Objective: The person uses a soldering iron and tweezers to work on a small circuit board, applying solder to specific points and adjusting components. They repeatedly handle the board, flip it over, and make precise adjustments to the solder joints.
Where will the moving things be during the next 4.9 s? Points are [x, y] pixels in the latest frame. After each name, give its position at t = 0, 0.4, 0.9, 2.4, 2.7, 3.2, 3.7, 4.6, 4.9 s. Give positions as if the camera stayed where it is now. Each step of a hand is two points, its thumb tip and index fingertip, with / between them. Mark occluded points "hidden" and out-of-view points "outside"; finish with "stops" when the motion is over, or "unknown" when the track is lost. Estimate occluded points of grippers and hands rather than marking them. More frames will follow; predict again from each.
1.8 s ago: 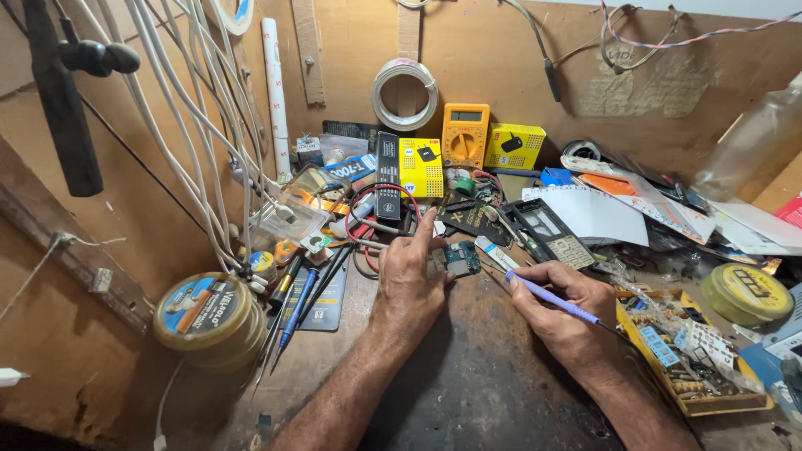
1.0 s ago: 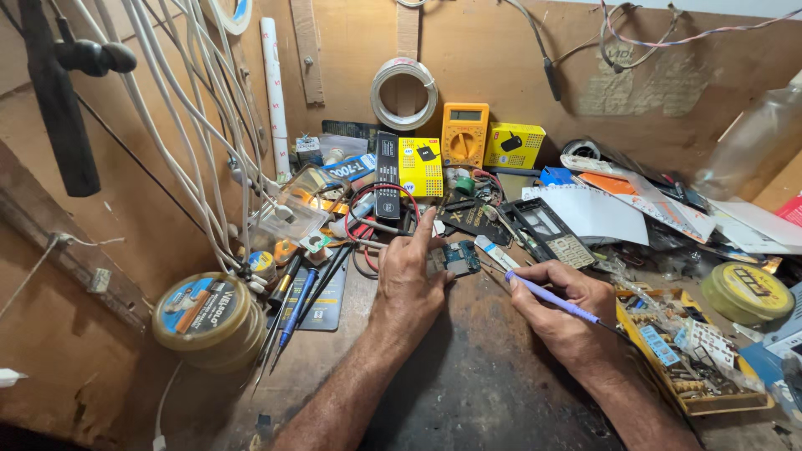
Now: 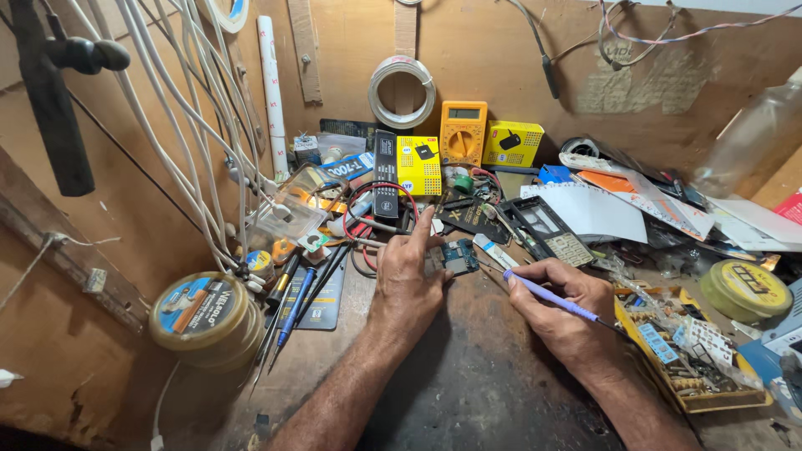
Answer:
purple soldering iron: [546, 294] [546, 293] [555, 290] outside outside outside outside outside hidden
phone circuit board: [451, 259] [451, 259] [453, 258] [481, 271] [481, 271] [481, 271] [481, 271] [481, 271] [473, 261]
left hand: [446, 276]/[427, 208] [447, 276]/[428, 208] [445, 275]/[429, 206] [654, 293]/[633, 216] outside/[778, 248] outside outside [466, 259]/[465, 224] [454, 285]/[443, 235]
right hand: [511, 284]/[512, 276] [512, 283]/[514, 272] [521, 276]/[523, 265] outside outside outside outside [573, 256]/[567, 277] [499, 247]/[498, 260]

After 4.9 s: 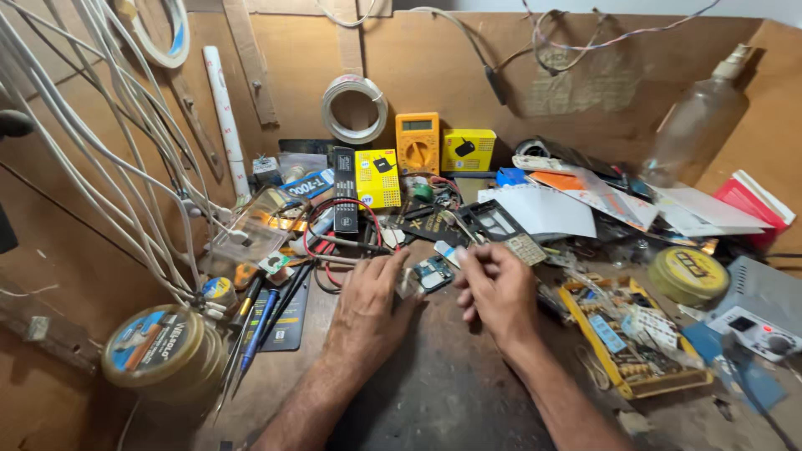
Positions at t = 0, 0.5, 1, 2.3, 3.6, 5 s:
phone circuit board: [424, 276] [415, 286] [438, 280] [443, 274] [397, 272] [417, 282]
small phone display panel: hidden [411, 289] [437, 275] [448, 261] [431, 257] [466, 246]
left hand: [419, 298]/[404, 249] [421, 305]/[397, 236] [430, 294]/[397, 229] [413, 242]/[430, 233] [411, 242]/[419, 242] [398, 243]/[416, 239]
right hand: [460, 256]/[461, 269] [468, 264]/[472, 268] [475, 263]/[471, 255] [468, 261]/[464, 264] [438, 279]/[426, 264] [483, 254]/[486, 256]

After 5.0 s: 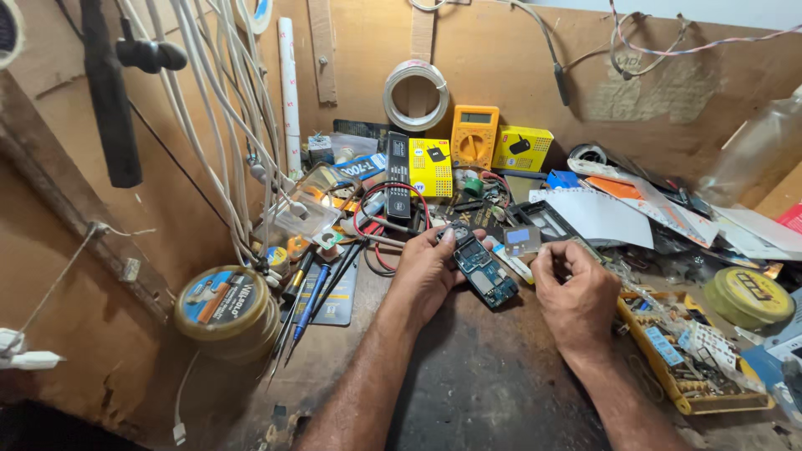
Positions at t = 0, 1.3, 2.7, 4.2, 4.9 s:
phone circuit board: [480, 267] [478, 276] [471, 259] [463, 253] [471, 257]
small phone display panel: [521, 239] [502, 246] [470, 260] [468, 255] [475, 267]
left hand: [451, 229]/[468, 227] [487, 253]/[469, 230] [437, 231]/[456, 221] [450, 237]/[456, 219] [450, 229]/[450, 208]
right hand: [541, 248]/[543, 250] [527, 253]/[520, 253] [467, 282]/[474, 258] [470, 280]/[468, 259] [473, 280]/[483, 255]

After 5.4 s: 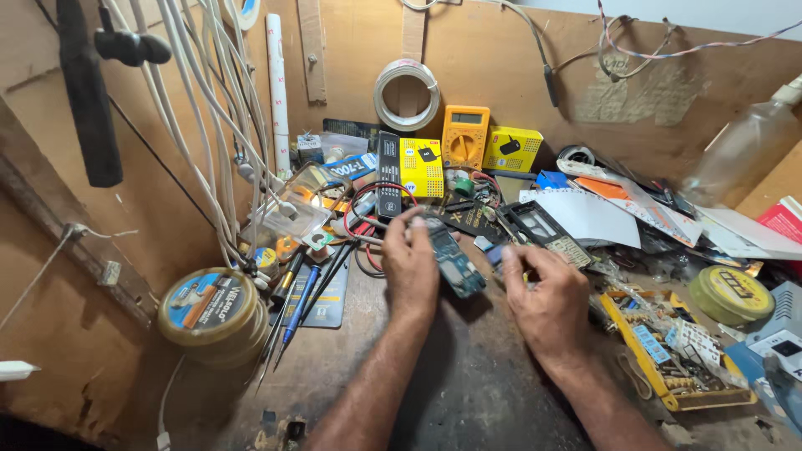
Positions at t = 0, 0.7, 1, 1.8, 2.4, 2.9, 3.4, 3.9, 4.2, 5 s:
phone circuit board: [451, 259] [449, 261] [449, 257] [454, 247] [452, 243] [447, 245] [447, 243] [458, 246] stops
small green-handled cleaning brush: [505, 225] [505, 225] [505, 225] [517, 214] [467, 236] [471, 246] [475, 251] [479, 246] [510, 245] [523, 246]
left hand: [419, 223]/[426, 211] [419, 225]/[444, 216] [429, 223]/[434, 201] [428, 217]/[445, 213] [422, 217]/[444, 209] [420, 219]/[443, 211] [422, 218]/[443, 209] [428, 221]/[449, 214] [428, 221]/[447, 212] [430, 222]/[457, 217]
right hand: [499, 254]/[510, 249] [522, 242]/[527, 235] [514, 248]/[534, 245] [512, 227]/[524, 217] [471, 268]/[466, 239] [486, 265]/[481, 239] [480, 275]/[475, 246] [488, 269]/[484, 246] [506, 261]/[506, 241] [508, 254]/[510, 258]

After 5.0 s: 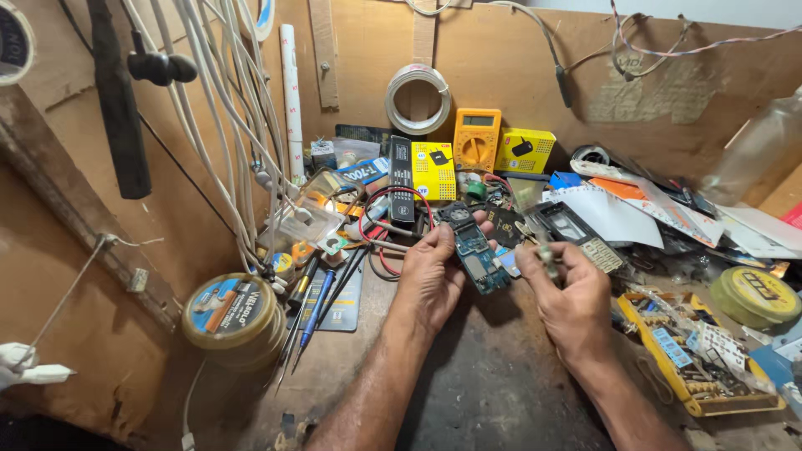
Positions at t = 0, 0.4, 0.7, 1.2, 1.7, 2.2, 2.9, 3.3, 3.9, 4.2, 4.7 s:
phone circuit board: [474, 251] [491, 260] [489, 262] [487, 266] [489, 266] [486, 267] [489, 267] [487, 273] [485, 261] [486, 262] [489, 269]
small green-handled cleaning brush: [540, 246] [543, 231] [542, 232] [539, 232] [519, 239] [506, 245] [515, 243] [499, 251] [526, 238] stops
left hand: [445, 222]/[472, 217] [472, 232]/[498, 228] [465, 230]/[494, 229] [462, 232]/[491, 232] [474, 234]/[497, 235] [472, 236]/[491, 238] [469, 238]/[488, 237] [473, 237]/[488, 237] [460, 232]/[484, 227] [468, 234]/[490, 230] [471, 236]/[492, 232]
right hand: [524, 253]/[526, 257] [504, 251]/[512, 253] [509, 252]/[511, 252] [503, 258]/[509, 256] [504, 258]/[512, 256] [501, 262]/[507, 253] [507, 259]/[511, 252] [497, 269]/[505, 259] [507, 259]/[507, 253] [503, 263]/[505, 254] [500, 267]/[506, 260]

